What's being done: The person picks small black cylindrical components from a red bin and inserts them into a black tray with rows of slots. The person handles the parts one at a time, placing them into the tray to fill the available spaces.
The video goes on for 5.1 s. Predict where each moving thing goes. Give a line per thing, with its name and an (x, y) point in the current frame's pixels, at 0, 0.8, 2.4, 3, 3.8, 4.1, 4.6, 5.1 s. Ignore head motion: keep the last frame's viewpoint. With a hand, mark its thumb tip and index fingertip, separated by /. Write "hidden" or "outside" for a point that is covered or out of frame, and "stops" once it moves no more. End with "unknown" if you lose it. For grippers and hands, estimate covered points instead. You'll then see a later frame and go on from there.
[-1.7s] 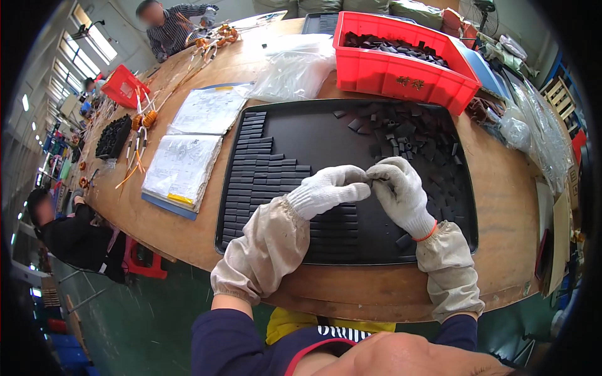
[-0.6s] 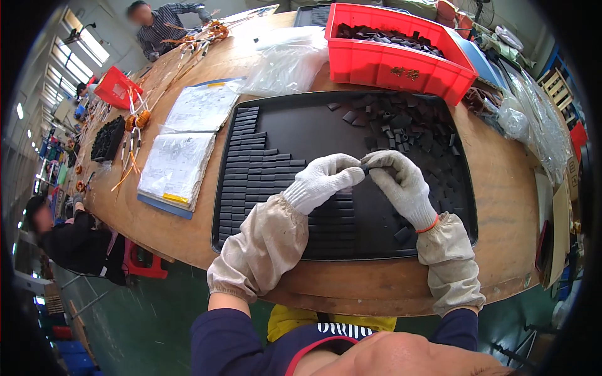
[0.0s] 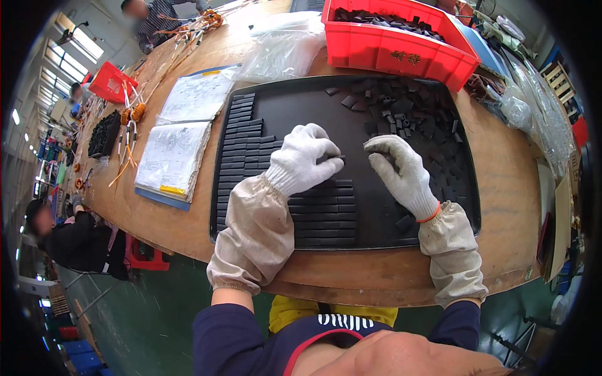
small black cylindrical component: hidden hidden (363, 169) (352, 167) (351, 162) (354, 161) (340, 145) hidden
short black sleeve: hidden hidden hidden hidden (392, 137) (364, 159) (343, 146) hidden
left hand: (334, 162)/(332, 153) (302, 145)/(318, 142) (354, 186)/(365, 161) (347, 175)/(356, 154) (347, 167)/(353, 153) (352, 169)/(354, 153) (334, 153)/(336, 137) (263, 129)/(265, 121)
right hand: (374, 159)/(370, 147) (377, 159)/(385, 150) (361, 177)/(365, 148) (383, 145)/(381, 131) (388, 146)/(386, 131) (368, 163)/(365, 149) (367, 169)/(362, 156) (364, 173)/(362, 158)

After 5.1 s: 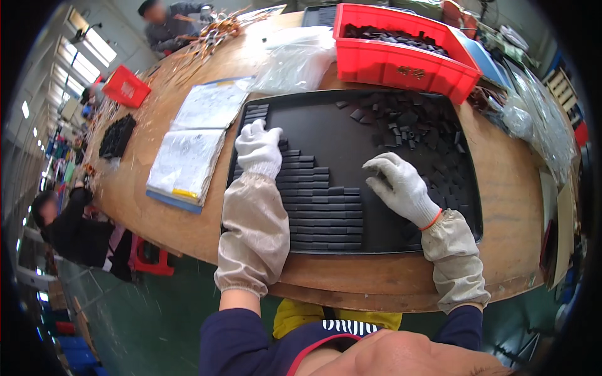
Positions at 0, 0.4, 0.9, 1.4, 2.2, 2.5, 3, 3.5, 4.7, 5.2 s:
left hand: (273, 140)/(276, 133) (270, 138)/(273, 125) (275, 127)/(272, 129) (258, 117)/(256, 110) (298, 127)/(294, 129) (295, 123)/(291, 126) (305, 214)/(301, 202) (241, 221)/(232, 209) (350, 180)/(356, 167) (436, 175)/(443, 151)
right hand: (370, 182)/(368, 168) (360, 181)/(361, 173) (352, 178)/(353, 172) (356, 173)/(356, 167) (379, 170)/(380, 163) (440, 225)/(444, 213) (475, 260)/(479, 254) (455, 266)/(459, 262) (449, 269)/(453, 267) (448, 274)/(453, 271)

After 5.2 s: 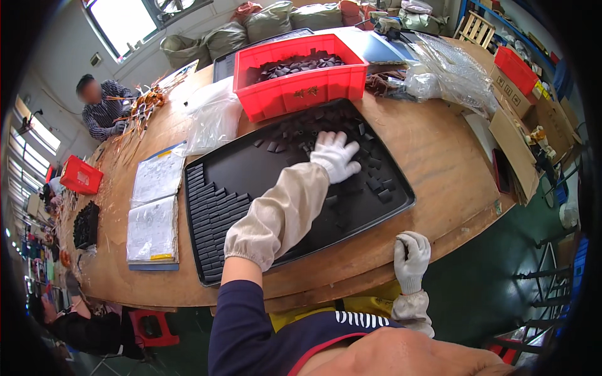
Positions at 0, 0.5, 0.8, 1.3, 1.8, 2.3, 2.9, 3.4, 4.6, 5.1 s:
left hand: (355, 168)/(355, 145) (323, 160)/(325, 146) (312, 156)/(312, 138) (297, 145)/(294, 134) (290, 176)/(292, 163) (292, 177)/(289, 168) (299, 172)/(295, 160) (295, 173)/(295, 167) (220, 187)/(214, 183) (221, 177)/(221, 169)
right hand: (399, 242)/(401, 237) (396, 242)/(398, 238) (397, 241)/(398, 237) (391, 219)/(392, 211) (318, 163)/(316, 153) (315, 165)/(312, 156) (310, 169)/(304, 163) (311, 160)/(310, 153) (309, 168)/(305, 159) (318, 156)/(316, 148)

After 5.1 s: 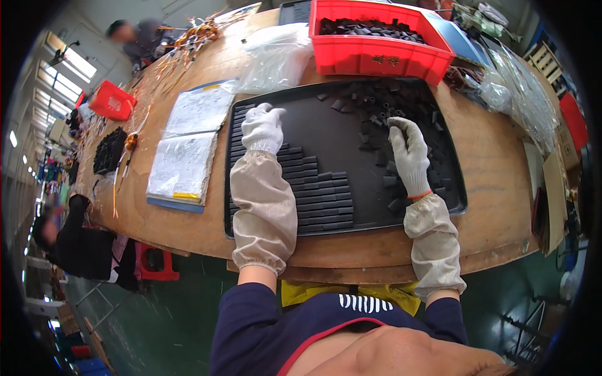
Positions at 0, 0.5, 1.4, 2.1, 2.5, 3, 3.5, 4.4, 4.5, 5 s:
small black cylindrical component: hidden hidden hidden hidden hidden (368, 141) (381, 141) stops
left hand: (278, 122)/(280, 114) (354, 160)/(368, 145) (367, 164)/(373, 145) (364, 157)/(369, 151) (363, 156)/(360, 148) (367, 147)/(363, 140) (379, 147)/(375, 145) stops
right hand: (392, 131)/(392, 122) (404, 134)/(400, 125) (396, 139)/(398, 130) (393, 136)/(395, 129) (390, 139)/(389, 132) (384, 146)/(382, 134) (387, 142)/(381, 136) (390, 140)/(390, 127) (389, 140)/(389, 129) (386, 147)/(384, 137)

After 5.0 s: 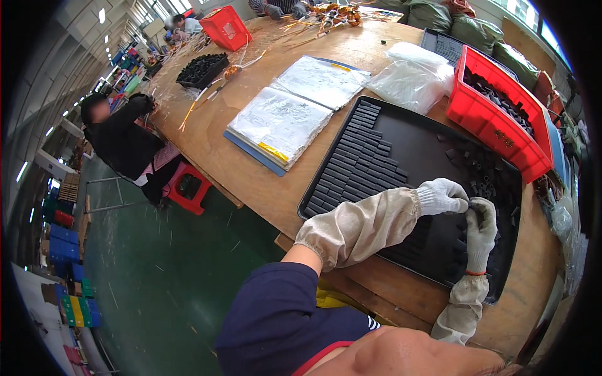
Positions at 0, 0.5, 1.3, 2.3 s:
left hand: (464, 209)/(464, 203) (463, 210)/(462, 203) (460, 210)/(462, 205) (382, 152)/(385, 150)

